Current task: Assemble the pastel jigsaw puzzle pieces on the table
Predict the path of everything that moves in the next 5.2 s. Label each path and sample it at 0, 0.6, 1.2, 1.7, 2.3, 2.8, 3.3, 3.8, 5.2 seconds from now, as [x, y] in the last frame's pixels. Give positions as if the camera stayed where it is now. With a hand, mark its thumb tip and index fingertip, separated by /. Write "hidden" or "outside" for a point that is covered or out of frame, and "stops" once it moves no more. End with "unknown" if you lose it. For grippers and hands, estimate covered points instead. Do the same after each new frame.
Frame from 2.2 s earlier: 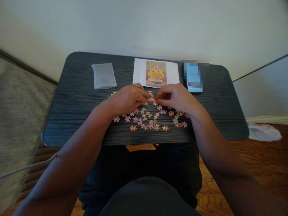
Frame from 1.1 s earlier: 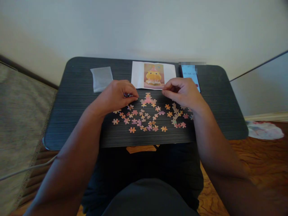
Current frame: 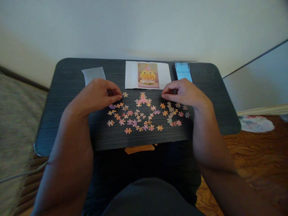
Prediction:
left hand: [122, 98]/[121, 99] [124, 95]/[120, 96] [122, 93]/[120, 95] [122, 94]/[118, 96] [120, 103]/[120, 104] [113, 121]/[117, 115] [110, 118]/[113, 110] [111, 117]/[112, 115] [115, 116]/[113, 111]
right hand: [162, 97]/[162, 99] [160, 108]/[161, 107] [157, 104]/[159, 105] [153, 111]/[155, 108] [155, 108]/[157, 108] [158, 98]/[162, 102] stops

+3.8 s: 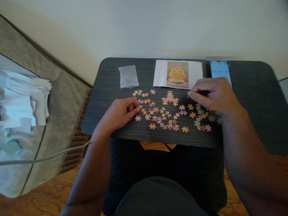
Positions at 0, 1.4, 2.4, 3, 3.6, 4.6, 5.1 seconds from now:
yellow puzzle piece: [140, 107] [142, 106] [169, 108] [172, 110] [171, 107] [167, 107] [169, 106]
left hand: [138, 110]/[139, 109] [143, 110]/[141, 106] [165, 111]/[167, 108] [169, 113]/[168, 112] [171, 111]/[166, 112] [167, 111]/[162, 115] [169, 110]/[165, 113]
right hand: [187, 95]/[192, 101] [186, 96]/[189, 102] [176, 112]/[172, 109] [178, 109]/[174, 106] [186, 90]/[183, 92] [185, 92]/[182, 95] [176, 107]/[172, 105]

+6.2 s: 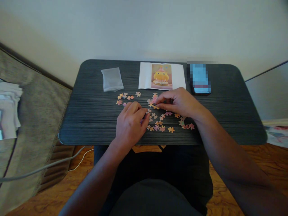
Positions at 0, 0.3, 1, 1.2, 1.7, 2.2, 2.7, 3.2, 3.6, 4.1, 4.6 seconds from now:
yellow puzzle piece: [156, 106] [156, 107] [151, 120] [151, 120] hidden hidden hidden hidden hidden hidden hidden
yellow-orange puzzle piece: hidden hidden hidden hidden hidden hidden hidden hidden [186, 114] [187, 109] [184, 108]
left hand: [148, 112]/[148, 113] [147, 111]/[149, 113] [150, 128]/[150, 121] [152, 121]/[153, 123] [124, 107]/[125, 108] [130, 93]/[131, 95] [136, 92]/[135, 93] [134, 92]/[133, 93] [135, 91]/[135, 94] [137, 91]/[136, 94] [138, 91]/[136, 94]
right hand: [156, 107]/[155, 106] [156, 107]/[155, 106] [154, 120]/[154, 118] [152, 123]/[152, 119] [173, 93]/[173, 92] [186, 93]/[185, 94] [190, 102]/[189, 103] [190, 116]/[189, 110] [190, 116]/[190, 113] [190, 111]/[190, 109] [188, 110]/[184, 107]

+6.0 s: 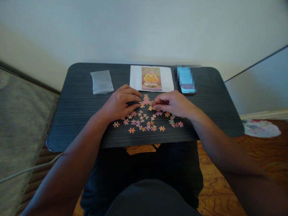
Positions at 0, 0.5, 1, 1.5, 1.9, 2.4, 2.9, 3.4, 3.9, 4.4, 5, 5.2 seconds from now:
yellow-orange puzzle piece: [151, 108] [150, 109] [150, 109] [150, 107] [150, 106] [150, 105] [148, 106] [148, 106] [147, 106] [146, 105] [152, 111] [159, 113]
left hand: [139, 104]/[142, 104] [146, 111]/[146, 108] [148, 110]/[147, 110] [147, 108]/[147, 109] [147, 107]/[146, 109] [145, 107]/[146, 106] [142, 105]/[144, 108] [143, 104]/[146, 106] [144, 105]/[149, 106] [144, 105]/[152, 106] [144, 105]/[152, 105] [140, 101]/[147, 103]
right hand: [154, 109]/[152, 109] [152, 110]/[153, 110] [152, 108]/[154, 108] [155, 109]/[154, 108] [154, 108]/[154, 108] [154, 107]/[154, 107] [153, 107]/[152, 107] [153, 107]/[152, 107] [151, 107]/[151, 107] [150, 108]/[150, 106] [156, 114]/[155, 110] [163, 116]/[162, 113]

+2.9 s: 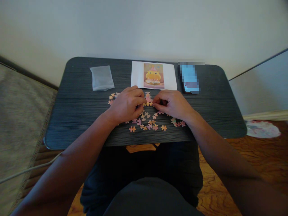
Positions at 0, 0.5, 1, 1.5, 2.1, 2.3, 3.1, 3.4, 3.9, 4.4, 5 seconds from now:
yellow-orange puzzle piece: [150, 104] [149, 104] [149, 104] [148, 103] [154, 109] [161, 112] [163, 119] stops
clear plastic bag: [102, 78] [102, 78] [102, 78] [102, 78] [102, 78] [102, 78] [102, 78] [102, 78] [102, 75] [100, 72] [92, 64]
left hand: [143, 103]/[146, 106] [144, 102]/[147, 104] [145, 103]/[151, 104] [145, 103]/[153, 104] [145, 103]/[154, 104] [142, 99]/[149, 101] [125, 88]/[127, 89] [121, 91]/[121, 90] [114, 91]/[115, 92] [118, 95]/[117, 94] [126, 90]/[120, 90]
right hand: [155, 105]/[154, 105] [155, 105]/[154, 105] [153, 105]/[153, 105] [152, 106]/[151, 105] [157, 112]/[157, 108] [165, 115]/[164, 112] [161, 131]/[156, 129] [163, 132]/[157, 128] [160, 129]/[155, 122] [173, 121]/[170, 121] [196, 102]/[193, 101]

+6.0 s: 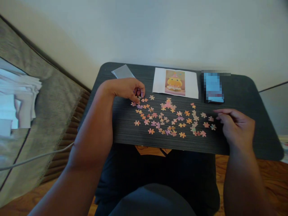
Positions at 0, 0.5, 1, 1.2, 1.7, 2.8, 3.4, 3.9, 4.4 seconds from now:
yellow and pink puzzle piece: [135, 97] [135, 97] [135, 97] [135, 97] [135, 97] [135, 98] [134, 97] [160, 100] [172, 104]
left hand: [140, 105]/[143, 99] [140, 100]/[141, 99] [139, 96]/[139, 94] [137, 95]/[136, 94] [133, 102]/[136, 97] [133, 103]/[135, 98] [135, 101]/[134, 96] [162, 104]/[163, 101] [173, 108]/[171, 102]
right hand: [221, 115]/[217, 111] [220, 115]/[216, 110] [221, 115]/[216, 110] [220, 115]/[216, 111] [220, 116]/[216, 111] [220, 115]/[216, 110] [219, 114]/[214, 112] [228, 113]/[223, 109] [179, 110]/[178, 106]

